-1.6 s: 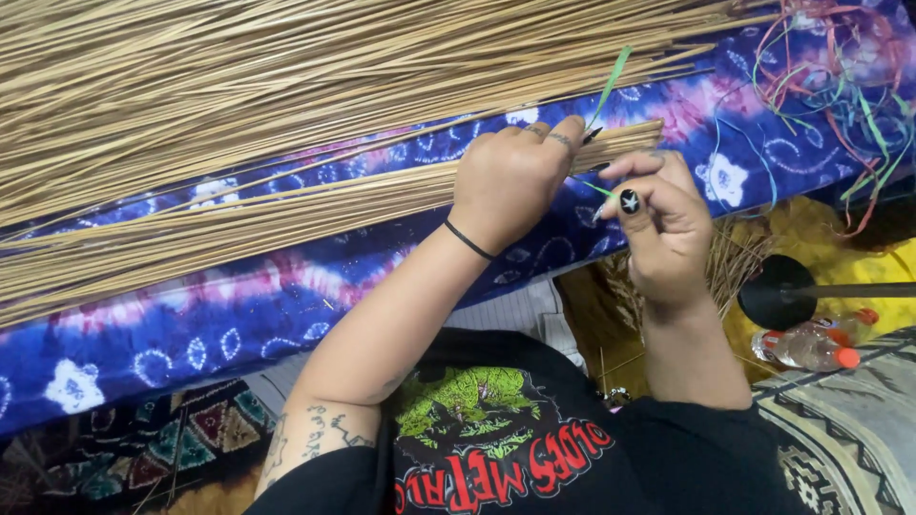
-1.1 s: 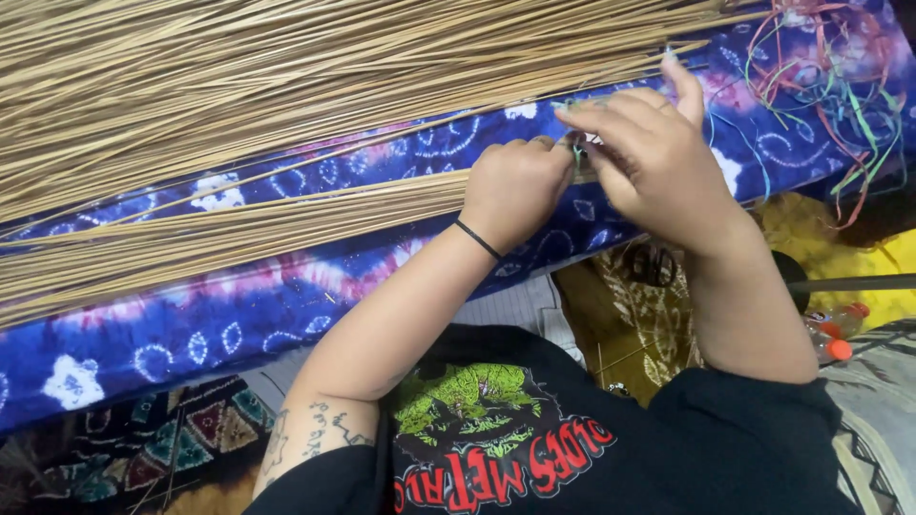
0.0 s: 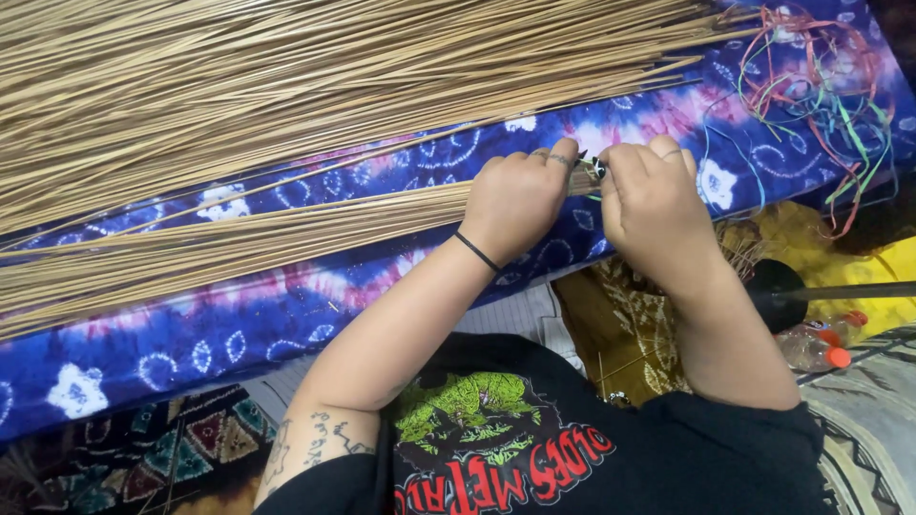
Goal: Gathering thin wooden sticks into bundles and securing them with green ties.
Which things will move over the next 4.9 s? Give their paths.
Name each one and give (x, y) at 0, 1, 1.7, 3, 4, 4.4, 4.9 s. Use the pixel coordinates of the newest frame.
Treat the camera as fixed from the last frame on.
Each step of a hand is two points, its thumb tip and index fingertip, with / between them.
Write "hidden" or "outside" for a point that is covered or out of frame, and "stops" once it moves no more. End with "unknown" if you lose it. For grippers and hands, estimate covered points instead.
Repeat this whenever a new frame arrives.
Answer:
bundle of thin wooden sticks: (318, 229) (323, 220) (322, 223) (291, 225) (300, 235) (308, 234) (311, 226)
green tie: (588, 167) (589, 152) (550, 174) (538, 166) (573, 170) (603, 144) (610, 153)
left hand: (560, 165)/(559, 160) (557, 153)/(548, 159) (506, 96)/(512, 112) (546, 179)/(516, 169) (557, 207)/(556, 177) (557, 164)/(552, 178) (567, 179)/(552, 183)
right hand: (604, 167)/(600, 162) (631, 151)/(628, 141) (584, 229)/(595, 218) (607, 168)/(599, 163) (610, 153)/(599, 159) (626, 135)/(616, 143) (629, 150)/(624, 152)

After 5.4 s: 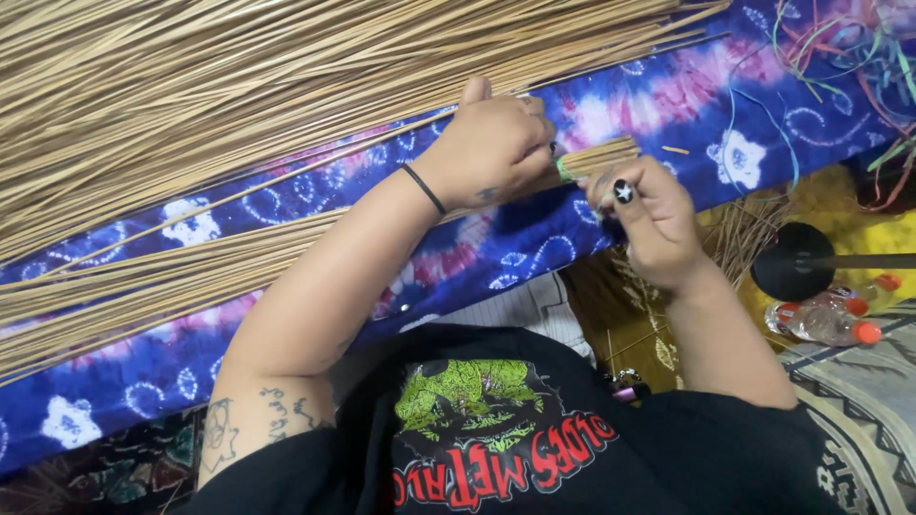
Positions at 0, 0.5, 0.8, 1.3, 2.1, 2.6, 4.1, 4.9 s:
bundle of thin wooden sticks: (289, 243) (289, 241) (288, 241) (286, 244) (301, 240) (310, 239) stops
green tie: (564, 169) (554, 167) (554, 173) (552, 146) (565, 120) (556, 167) (560, 151) (560, 155)
left hand: (538, 154)/(520, 168) (538, 142)/(526, 156) (544, 137)/(529, 151) (537, 117)/(526, 136) (558, 158)/(548, 154) (540, 153)/(537, 159) stops
right hand: (612, 194)/(605, 201) (592, 197)/(609, 175) (569, 213)/(564, 204) (571, 173)/(572, 134) (561, 142)/(562, 140) (590, 186)/(598, 166) (566, 196)/(565, 183) (581, 143)/(580, 128)

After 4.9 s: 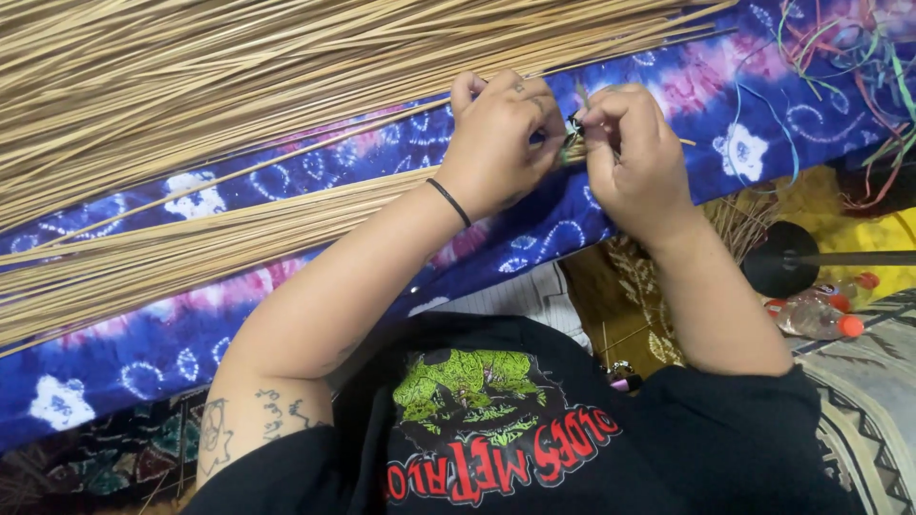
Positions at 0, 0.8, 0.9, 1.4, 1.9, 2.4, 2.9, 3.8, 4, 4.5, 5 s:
right hand: (593, 128)/(594, 112) (574, 149)/(571, 149) (568, 152)/(563, 157) (594, 155)/(591, 131) (586, 141)/(586, 131) (592, 152)/(577, 133) (591, 157)/(583, 141) (586, 152)/(573, 147) stops

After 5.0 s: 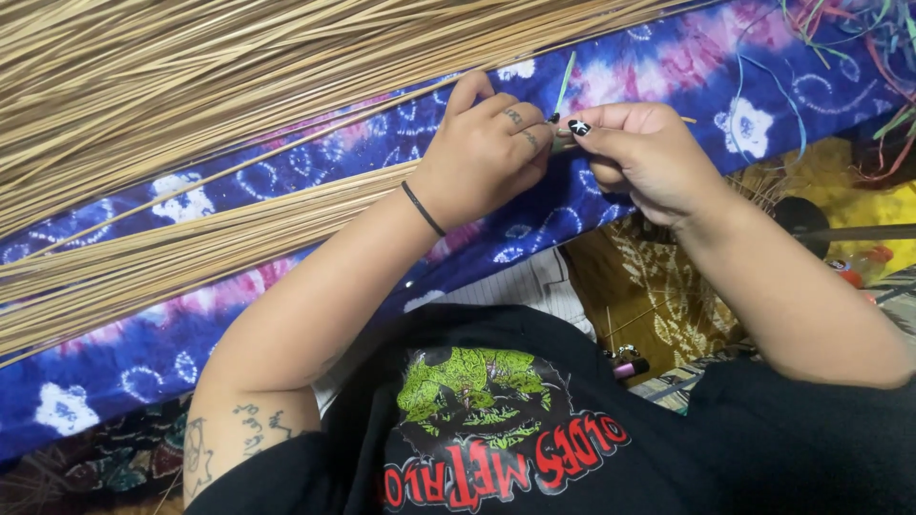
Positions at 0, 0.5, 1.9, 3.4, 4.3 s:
bundle of thin wooden sticks: (303, 216) (303, 215) (291, 266) (343, 239) (315, 253)
green tie: (557, 122) (556, 133) (582, 153) hidden hidden
left hand: (543, 138)/(543, 136) (542, 136)/(537, 132) (444, 159)/(431, 134) (455, 192)/(446, 176) (146, 341)/(149, 339)
right hand: (586, 137)/(562, 130) (593, 137)/(583, 116) (565, 151)/(553, 33) (611, 125)/(603, 123) (457, 168)/(451, 161)

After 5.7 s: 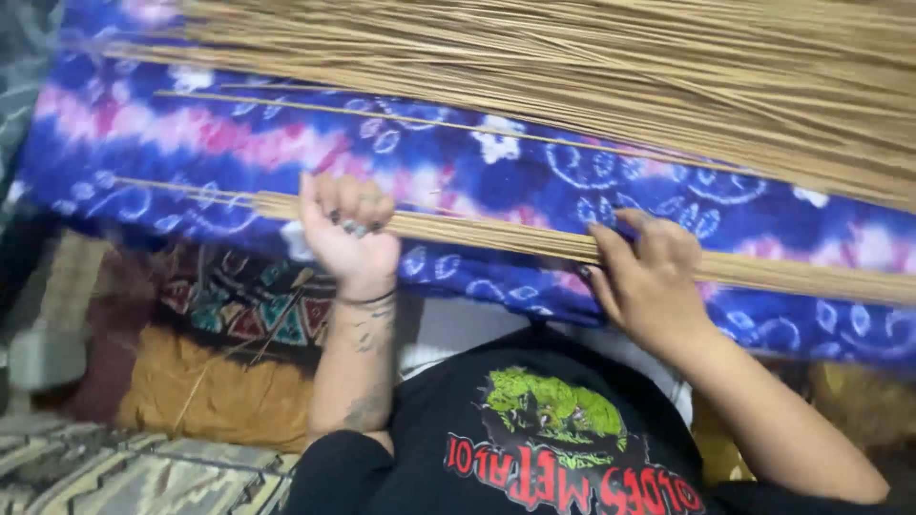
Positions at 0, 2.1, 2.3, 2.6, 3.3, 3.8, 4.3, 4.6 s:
bundle of thin wooden sticks: (601, 249) (503, 177) (468, 193) (451, 206) (479, 214) (471, 221) (499, 210) (485, 208)
black-handled scissors: hidden hidden (508, 154) (249, 99) (215, 112) (228, 125) (193, 122) (195, 111)
left hand: (293, 178)/(321, 217) (209, 76)/(247, 117) (230, 105)/(269, 140) (253, 122)/(273, 151) (334, 133)/(335, 148) (319, 135)/(327, 163) (321, 142)/(350, 141) (315, 130)/(336, 142)

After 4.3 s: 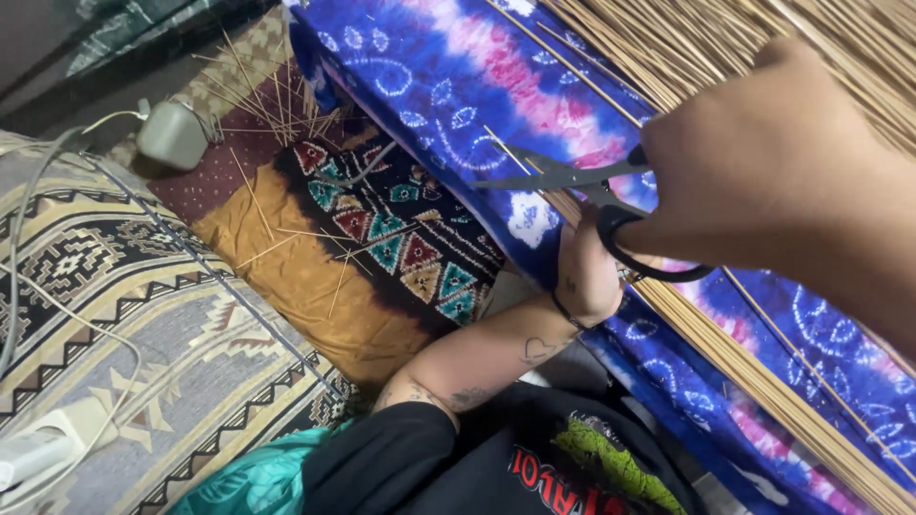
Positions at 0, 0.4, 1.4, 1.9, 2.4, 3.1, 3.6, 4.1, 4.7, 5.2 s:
bundle of thin wooden sticks: (766, 389) (768, 387) (781, 389) (784, 394) (852, 414) (908, 504) (897, 477) (874, 451) (860, 427) (870, 396)
black-handled scissors: (580, 179) (598, 177) (593, 176) (728, 192) outside outside outside stops
left hand: (596, 209)/(628, 227) (611, 205)/(625, 227) (612, 205)/(644, 210) (615, 193)/(614, 239) (573, 149)/(580, 198) (823, 490)/(898, 410) (830, 424)/(865, 404) (833, 413)/(857, 396) (858, 404)/(866, 402) (869, 387)/(877, 380)
right hand: (627, 215)/(716, 201) (657, 203)/(747, 216) (694, 194)/(703, 209) (759, 264)/(809, 202) outside outside outside outside outside outside

